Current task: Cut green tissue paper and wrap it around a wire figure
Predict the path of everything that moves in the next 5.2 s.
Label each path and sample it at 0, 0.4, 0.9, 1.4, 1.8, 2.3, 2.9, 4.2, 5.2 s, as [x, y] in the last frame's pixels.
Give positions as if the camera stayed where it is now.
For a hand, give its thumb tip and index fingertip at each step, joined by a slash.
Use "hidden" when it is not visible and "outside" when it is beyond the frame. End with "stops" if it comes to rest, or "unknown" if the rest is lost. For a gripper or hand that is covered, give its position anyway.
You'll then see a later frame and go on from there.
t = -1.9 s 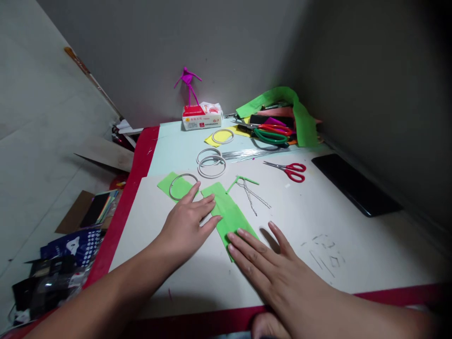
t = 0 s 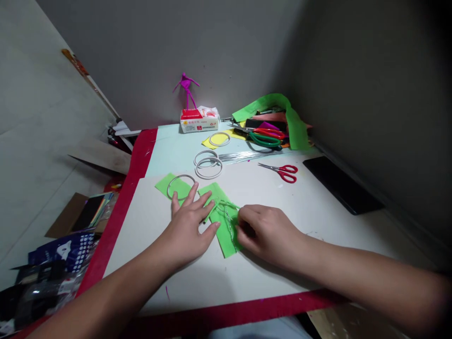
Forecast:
left hand: [218, 222]/[218, 204] [213, 221]/[215, 200] [209, 214]/[211, 197] [210, 215]/[210, 195] [210, 215]/[210, 196] [209, 212]/[211, 198] [212, 213]/[211, 196] [218, 223]/[211, 198] [220, 224]/[213, 199]
right hand: [242, 228]/[247, 233] [239, 226]/[244, 230] [237, 224]/[241, 228] [235, 222]/[238, 226] [237, 224]/[237, 227] [248, 320]/[228, 240] [253, 327]/[231, 247] outside/[220, 275] outside/[229, 279]

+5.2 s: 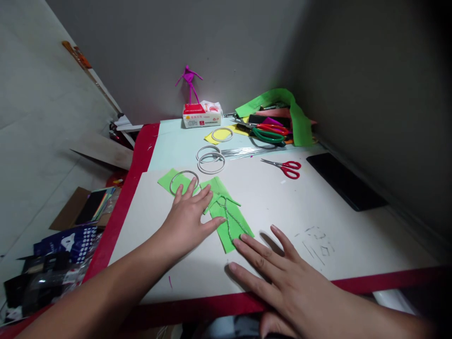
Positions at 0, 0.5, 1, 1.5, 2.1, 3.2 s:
wire stick figure with green arms: [227, 211] [227, 211] [227, 212] [229, 213] [228, 212] [251, 174]
right hand: outside/[232, 270] [277, 334]/[249, 266] [239, 220]/[244, 222] [241, 221]/[245, 225] [239, 220]/[243, 224] [233, 202]/[237, 197]

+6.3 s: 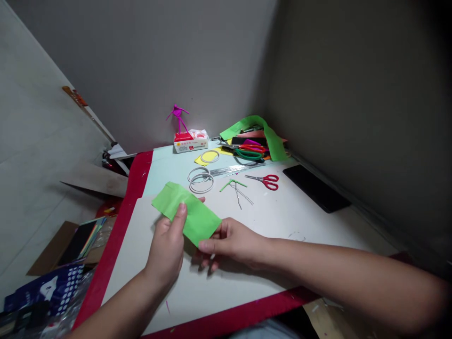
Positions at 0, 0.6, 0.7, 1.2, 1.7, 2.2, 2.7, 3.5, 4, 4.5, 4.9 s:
large green tissue sheet: [188, 214] [211, 235] [210, 233] [208, 227] [208, 231] [207, 235] [213, 240] [200, 234] [204, 246] [206, 248] [207, 250]
red-handled scissors: [264, 180] [264, 180] [264, 180] [264, 180] [262, 181] [241, 206] [236, 211] [247, 240] [251, 244] [247, 247] [247, 247]
left hand: [187, 202]/[196, 197] [212, 218]/[222, 221] [213, 219]/[222, 223] [214, 217]/[223, 222] [214, 218]/[222, 226] [212, 221]/[222, 226] [224, 229]/[226, 242] [207, 221]/[212, 221] [214, 231]/[218, 235] [217, 232]/[220, 238] [218, 234]/[220, 240]
right hand: [198, 243]/[198, 248] [209, 222]/[207, 215] [212, 217]/[209, 218] [239, 190]/[239, 194] [270, 182]/[272, 182] [233, 225]/[244, 220] [225, 230]/[231, 212] [254, 264]/[261, 254] [262, 271]/[268, 261] [256, 274]/[265, 264] [257, 275]/[266, 265]

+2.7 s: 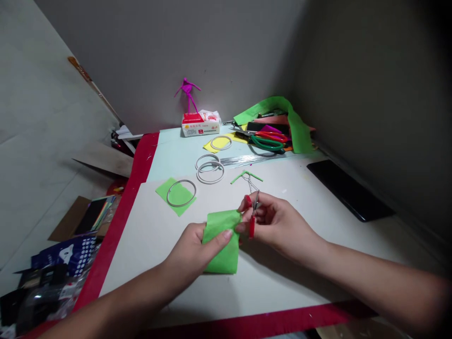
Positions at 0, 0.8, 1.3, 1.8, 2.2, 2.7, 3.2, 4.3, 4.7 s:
large green tissue sheet: [222, 242] [206, 233] [211, 249] [213, 252] [214, 255] [213, 256] [215, 259] [217, 265] [218, 259]
red-handled scissors: [252, 211] [262, 247] [268, 253] [263, 257] [264, 258] [262, 257] [260, 258] [258, 260] [261, 255]
left hand: [236, 233]/[237, 246] [216, 220]/[220, 219] [224, 234]/[228, 238] [227, 235]/[230, 241] [228, 238]/[230, 244] [229, 239]/[231, 246] [228, 242]/[233, 248] [232, 251]/[235, 259] [227, 243]/[233, 257]
right hand: [237, 234]/[246, 213] [272, 280]/[279, 267] [284, 293]/[288, 277] [276, 297]/[285, 281] [277, 299]/[287, 283] [273, 293]/[287, 279] [273, 298]/[287, 280] [274, 303]/[285, 282] [271, 289]/[285, 274]

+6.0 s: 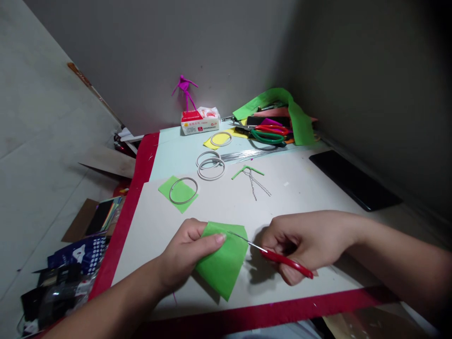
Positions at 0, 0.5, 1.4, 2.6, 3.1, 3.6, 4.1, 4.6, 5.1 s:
large green tissue sheet: [223, 259] [227, 260] [228, 262] [233, 265] [234, 266] [231, 257] [230, 253] [230, 267] [232, 270]
red-handled scissors: [268, 254] [264, 254] [264, 255] [262, 258] [260, 257] [257, 247] [260, 201] [248, 193] [195, 180]
green tissue strip: hidden hidden hidden hidden hidden hidden [238, 219] [233, 219] [183, 213]
left hand: [226, 236]/[227, 261] [230, 239]/[233, 263] [230, 243]/[233, 267] [238, 250]/[229, 276] [239, 252]/[234, 276] [239, 242]/[236, 263] [238, 235]/[241, 252] [240, 253]/[245, 266] [239, 258]/[255, 255]
right hand: [291, 299]/[293, 277] [277, 291]/[290, 276] [282, 298]/[292, 278] [282, 302]/[288, 283] [276, 298]/[286, 283] [264, 274]/[281, 275] [248, 222]/[250, 207] [249, 214]/[249, 191] [203, 196]/[196, 180]

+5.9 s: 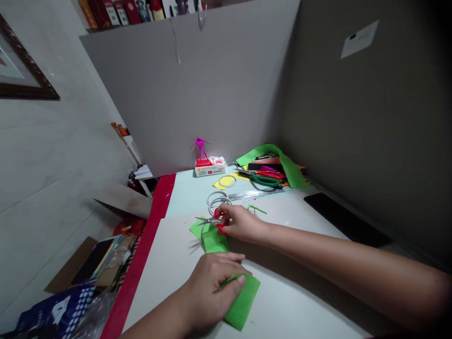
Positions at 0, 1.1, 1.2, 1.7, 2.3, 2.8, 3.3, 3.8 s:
large green tissue sheet: [241, 300] [209, 266] [209, 267] [208, 266] [206, 257] [205, 240] [227, 273] [226, 269]
red-handled scissors: [215, 220] [221, 231] [220, 230] [226, 218] [227, 220] [239, 216] [236, 237] [240, 237]
left hand: [243, 279]/[257, 280] [209, 250]/[208, 271] [209, 251]/[212, 268] [209, 253]/[216, 262] [209, 245]/[219, 241] [206, 228]/[213, 223] [229, 258]/[228, 274] [237, 263]/[232, 278]
right hand: [224, 231]/[215, 220] [234, 235]/[222, 226] [233, 233]/[222, 223] [231, 227]/[228, 215] [229, 226]/[228, 214] [225, 235]/[232, 219] [235, 265]/[234, 233] [240, 262]/[239, 233]

